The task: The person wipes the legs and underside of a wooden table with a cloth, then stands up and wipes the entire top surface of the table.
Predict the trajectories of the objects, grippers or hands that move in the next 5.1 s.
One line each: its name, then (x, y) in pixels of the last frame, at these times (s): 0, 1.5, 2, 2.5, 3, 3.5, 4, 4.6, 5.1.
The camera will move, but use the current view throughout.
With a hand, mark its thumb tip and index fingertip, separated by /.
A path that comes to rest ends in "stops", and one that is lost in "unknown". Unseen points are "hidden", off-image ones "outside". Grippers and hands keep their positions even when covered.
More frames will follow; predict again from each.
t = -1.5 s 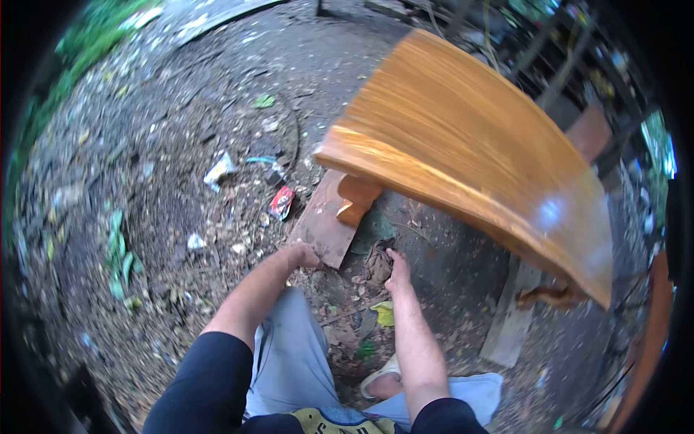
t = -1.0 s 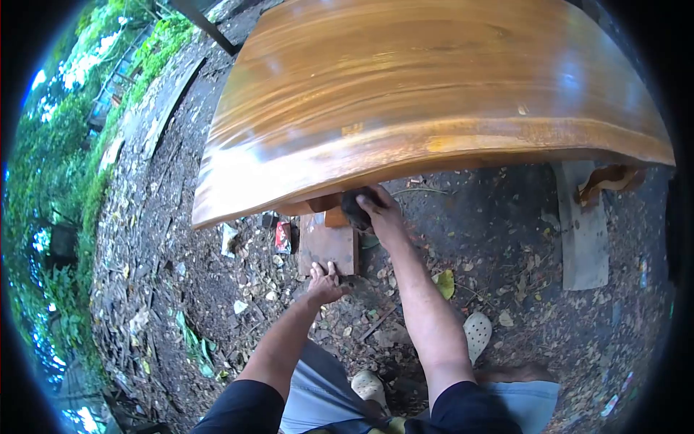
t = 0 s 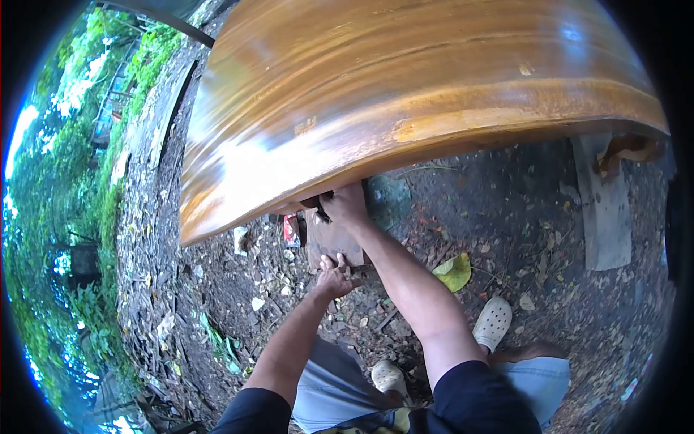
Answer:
dark brown cloth: (318, 204) (343, 204) (340, 205) (336, 206) (366, 202) (305, 218) (354, 210) (345, 210) (336, 210)
right hand: (324, 191)/(320, 172) (342, 187)/(341, 178) (319, 148)/(317, 138) (337, 176)/(335, 166) (376, 202)/(376, 195) (308, 189)/(306, 179) (358, 206)/(357, 201) (310, 161)/(311, 148) (342, 189)/(337, 173)

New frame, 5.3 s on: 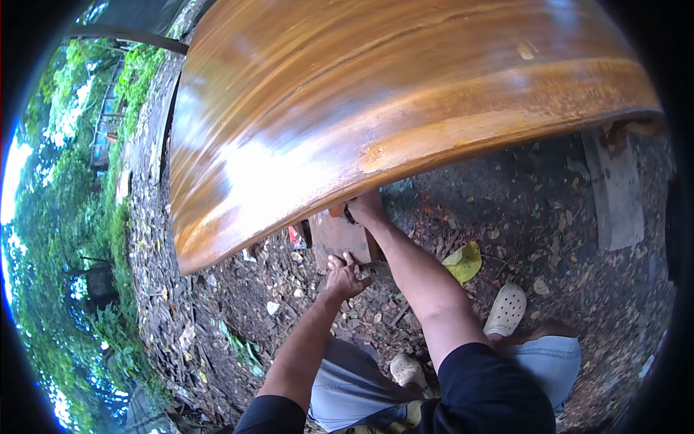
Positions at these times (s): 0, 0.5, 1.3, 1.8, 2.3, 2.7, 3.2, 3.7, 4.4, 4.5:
dark brown cloth: (349, 214) (365, 204) (315, 221) (378, 187) (342, 205) (310, 221) (355, 201) (304, 228) (370, 202) (368, 194)
right hand: (349, 190)/(345, 179) (367, 198)/(365, 193) (313, 204)/(308, 188) (376, 157)/(377, 142) (302, 170)/(306, 147) (305, 198)/(300, 183) (357, 184)/(358, 178) (300, 195)/(295, 175) (369, 193)/(373, 190) (366, 187)/(369, 184)

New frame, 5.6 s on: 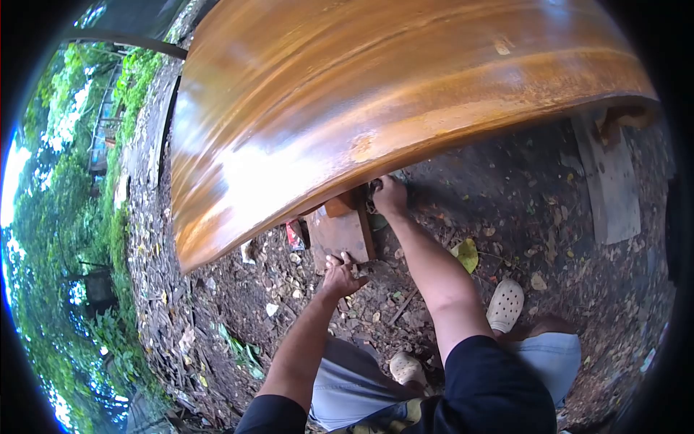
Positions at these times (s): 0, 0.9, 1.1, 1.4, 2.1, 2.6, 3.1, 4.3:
dark brown cloth: (373, 193) (304, 259) (262, 244) (264, 240) (319, 223) (357, 231) (351, 265) (253, 244)
left hand: (368, 281)/(343, 252) (342, 289)/(337, 266) (346, 288)/(333, 263) (344, 290)/(331, 265) (347, 292)/(329, 264) (339, 284)/(333, 270) (346, 298)/(320, 266) (261, 246)/(249, 246)
right hand: (378, 186)/(378, 177) (306, 254)/(312, 237) (263, 236)/(262, 224) (268, 233)/(262, 224) (320, 211)/(328, 207) (348, 233)/(357, 224) (353, 249)/(357, 238) (292, 340)/(280, 322)

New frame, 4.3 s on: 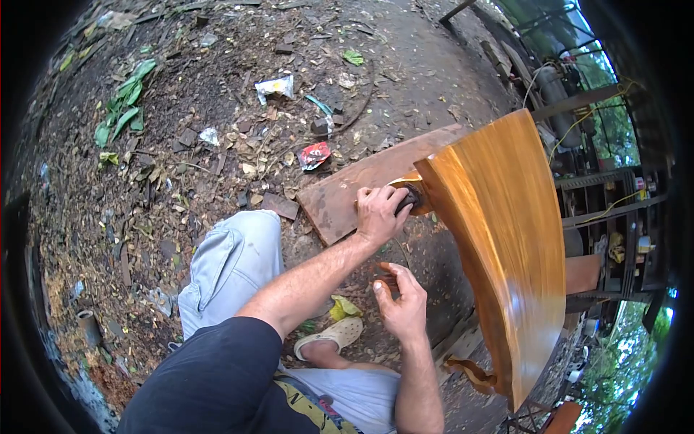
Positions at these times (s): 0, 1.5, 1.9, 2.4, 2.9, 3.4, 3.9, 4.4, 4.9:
dark brown cloth: (408, 199) (384, 188) (407, 193) (388, 209) (381, 210) (355, 204) (411, 195) (377, 211) (387, 209)
left hand: (408, 207)/(405, 193) (388, 189)/(377, 177) (410, 199)/(407, 183) (391, 210)/(383, 197) (384, 211)/(378, 199) (358, 207)/(349, 199) (414, 199)/(407, 185) (381, 214)/(372, 202) (389, 211)/(385, 198)
right hand: (381, 285)/(387, 266) (394, 290)/(400, 273) (392, 289)/(397, 272) (392, 287)/(397, 272) (394, 292)/(399, 278) (397, 292)/(402, 278) unknown

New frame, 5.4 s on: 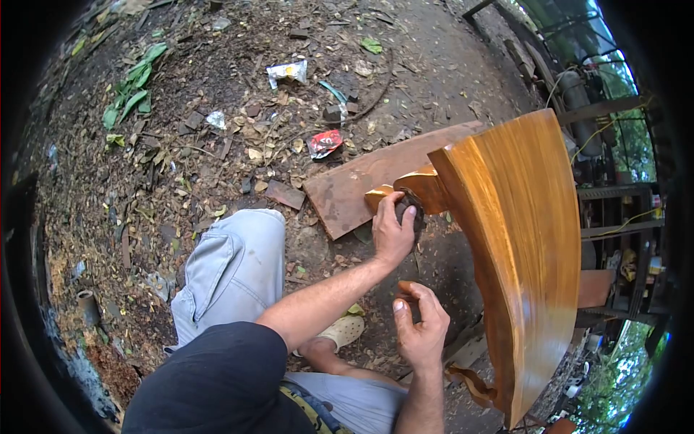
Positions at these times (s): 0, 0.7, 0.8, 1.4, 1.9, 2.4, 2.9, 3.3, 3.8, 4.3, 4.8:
dark brown cloth: (410, 212) (403, 214) (403, 215) (393, 211) (372, 201) (377, 211) (361, 239) (341, 275) (298, 350) outside hidden
left hand: (409, 209)/(398, 194) (394, 201)/(387, 197) (393, 202)/(388, 199) (394, 207)/(386, 200) (374, 201)/(366, 196) (372, 208)/(367, 209) (372, 273)/(364, 270) (336, 267)/(323, 262) (297, 330)/(293, 324) outside unknown
right hand: (401, 303)/(408, 286) (402, 302)/(410, 287) (402, 302)/(410, 288) (400, 300)/(405, 287) (402, 300)/(408, 288) (403, 304)/(409, 291) (399, 300)/(405, 284) (376, 292)/(380, 294) (333, 376)/(326, 372) outside unknown

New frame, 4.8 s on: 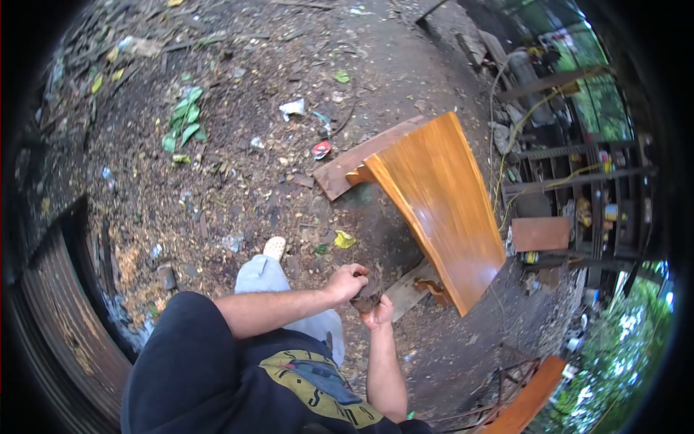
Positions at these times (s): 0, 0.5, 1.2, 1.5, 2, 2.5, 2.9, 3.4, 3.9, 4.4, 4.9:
dark brown cloth: (367, 295) (405, 367) (359, 406) (368, 402) (369, 400) (369, 404) (390, 402) (430, 398) (444, 378) (433, 351) (430, 353)
left hand: (365, 281)/(365, 273) (403, 359)/(398, 341) (318, 306)/(305, 288) (334, 295)/(320, 274) (343, 281)/(330, 266) (345, 273)/(342, 271) (374, 295)/(365, 285) (407, 332)/(398, 319) (442, 338)/(438, 328) (439, 357)/(434, 349) (429, 355)/(425, 349)
right hand: (379, 288)/(366, 279) (417, 371)/(414, 357) (369, 405)/(366, 401) (379, 402)/(376, 397) (380, 399)/(376, 394) (379, 405)/(377, 402) (399, 403)/(398, 400) (438, 399)/(436, 396) (449, 378)/(448, 374) (436, 352)/(434, 347) (432, 352)/(431, 349)

